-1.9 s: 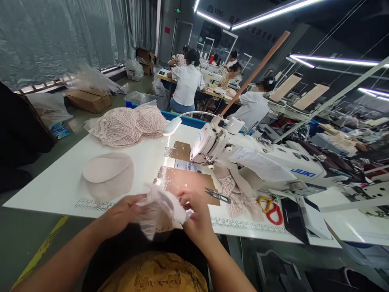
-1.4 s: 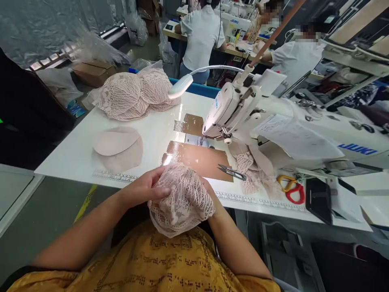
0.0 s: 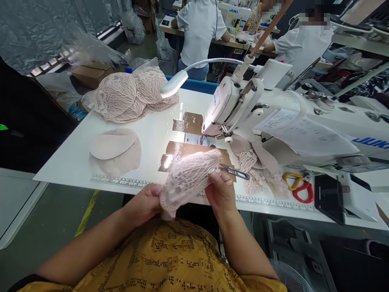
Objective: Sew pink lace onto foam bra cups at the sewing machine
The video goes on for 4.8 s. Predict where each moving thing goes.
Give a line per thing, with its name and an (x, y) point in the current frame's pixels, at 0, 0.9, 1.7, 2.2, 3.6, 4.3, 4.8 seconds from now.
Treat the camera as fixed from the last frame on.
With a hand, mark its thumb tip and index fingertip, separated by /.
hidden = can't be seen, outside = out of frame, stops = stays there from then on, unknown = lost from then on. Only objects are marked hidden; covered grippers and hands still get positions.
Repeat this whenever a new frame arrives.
pink lace and foam bra cup: (188, 180) (174, 194) (181, 191) (173, 128) (182, 135) (185, 152) (185, 174)
left hand: (170, 205)/(167, 208) (176, 191)/(178, 187) (187, 168)/(184, 175) (179, 132)/(175, 140) (199, 144)/(202, 143) (188, 160)/(194, 156) (197, 159)/(201, 153)
right hand: (210, 174)/(205, 176) (179, 177)/(183, 183) (189, 166)/(191, 171) (221, 154)/(216, 155) (208, 156)/(199, 148) stops

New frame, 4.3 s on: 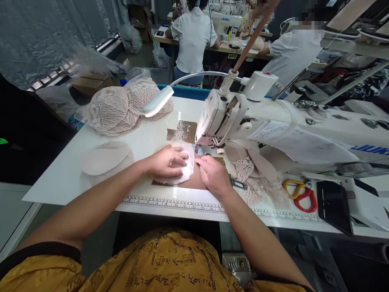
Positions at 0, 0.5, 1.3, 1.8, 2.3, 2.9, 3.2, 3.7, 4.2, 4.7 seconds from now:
pink lace and foam bra cup: (179, 163) (180, 186) (175, 174) (173, 161) (172, 163) (171, 161) (171, 161) (171, 162) (171, 159) (174, 147)
left hand: (183, 171)/(189, 166) (191, 171)/(196, 163) (185, 159)/(195, 150) (190, 170)/(186, 171) (186, 166)/(183, 171) (192, 178)/(196, 174) (192, 178)/(197, 174) (187, 170)/(194, 166) (184, 167)/(195, 164) (185, 155)/(195, 151)
right hand: (203, 166)/(194, 161) (202, 166)/(193, 160) (203, 162)/(195, 154) (206, 163)/(197, 161) (200, 179)/(192, 175) (202, 183)/(193, 178) (207, 178)/(197, 172) (206, 179)/(197, 174) (204, 175)/(197, 175) (203, 164)/(195, 162)

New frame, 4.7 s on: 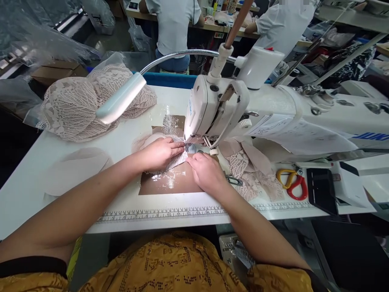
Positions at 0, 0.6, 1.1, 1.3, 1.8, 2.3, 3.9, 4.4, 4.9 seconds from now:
pink lace and foam bra cup: (160, 148) (159, 141) (157, 143) (163, 155) (166, 171) (165, 170) (165, 161) stops
left hand: (174, 156)/(185, 150) (176, 156)/(186, 152) (175, 154)/(185, 148) (174, 154)/(173, 150) (179, 164)/(186, 158) (179, 164)/(187, 155) (169, 159)/(169, 158) (171, 161)/(171, 159) (171, 156)/(170, 156)
right hand: (195, 165)/(186, 162) (195, 163)/(185, 155) (194, 161)/(185, 155) (195, 160)/(186, 157) (196, 160)/(188, 155) (193, 161)/(186, 156) (196, 168)/(186, 168) (194, 166)/(185, 164) (193, 162)/(187, 159)

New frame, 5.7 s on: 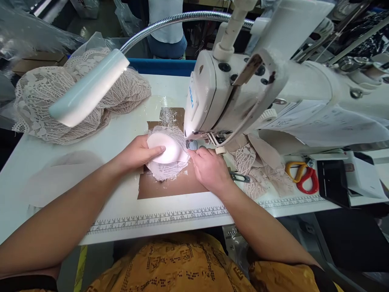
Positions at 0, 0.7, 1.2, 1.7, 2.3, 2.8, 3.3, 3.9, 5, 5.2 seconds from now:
pink lace and foam bra cup: (167, 152) (165, 148) (164, 147) (163, 144) (162, 140) stops
left hand: (168, 149)/(166, 147) (164, 146)/(163, 138) (161, 156)/(155, 156) (162, 163)/(159, 166) (179, 162)/(186, 157) (183, 161)/(186, 155) (182, 164)/(188, 155) (184, 162)/(187, 151) (182, 165)/(184, 163) (182, 164)/(183, 162)
right hand: (197, 159)/(188, 151) (195, 164)/(185, 160) (198, 159)/(188, 151) (196, 161)/(186, 155) (193, 165)/(183, 161) (194, 162)/(187, 160) (194, 164)/(186, 162) (196, 161)/(187, 157) (197, 162)/(187, 158) (197, 162)/(188, 161)

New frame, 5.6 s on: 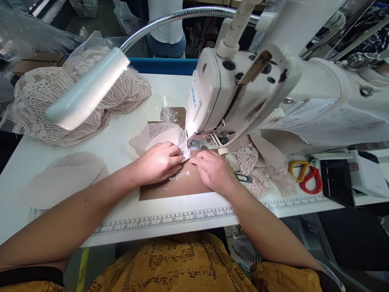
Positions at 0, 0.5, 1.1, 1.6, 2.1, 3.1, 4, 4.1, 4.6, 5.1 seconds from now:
pink lace and foam bra cup: (162, 140) (162, 139) (161, 139) (160, 139) (159, 134) (148, 131) (140, 130) stops
pink lace and foam bra cup: (64, 182) (64, 182) (64, 182) (64, 182) (64, 182) (64, 182) (158, 221) (171, 200) (178, 190) (180, 186)
left hand: (182, 165)/(186, 160) (182, 168)/(187, 160) (182, 167)/(188, 156) (182, 168)/(187, 162) (181, 160)/(186, 149) (158, 143)/(163, 123) (157, 200)/(166, 179) (168, 183)/(179, 162) (178, 157)/(183, 147) (186, 170)/(187, 165)
right hand: (200, 163)/(190, 163) (199, 162)/(187, 155) (200, 157)/(191, 150) (197, 162)/(188, 157) (198, 160)/(187, 153) (195, 158)/(187, 153) (196, 161)/(190, 159) (194, 167)/(190, 170) (188, 169)/(185, 164) (191, 165)/(188, 162)

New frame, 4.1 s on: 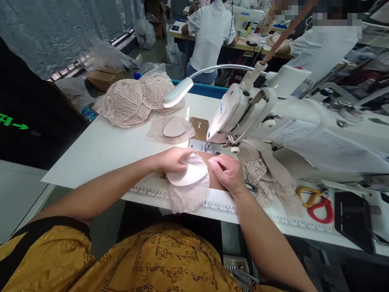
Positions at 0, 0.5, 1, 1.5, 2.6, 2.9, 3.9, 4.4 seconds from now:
pink lace and foam bra cup: (188, 178) (192, 177) (194, 174) (194, 171) (190, 163) (188, 160) (185, 155) (185, 155)
left hand: (187, 168)/(198, 156) (197, 153)/(202, 148) (202, 163)/(203, 161) (201, 165)/(206, 153) (191, 157)/(202, 150) (201, 162)/(203, 158) (201, 161)/(208, 157) (200, 159)/(207, 155)
right hand: (210, 161)/(206, 164) (203, 164)/(201, 161) (206, 163)/(203, 161) (205, 163)/(205, 157) (214, 158)/(207, 155) (214, 161)/(204, 157) (215, 159)/(206, 154) (212, 159)/(205, 153)

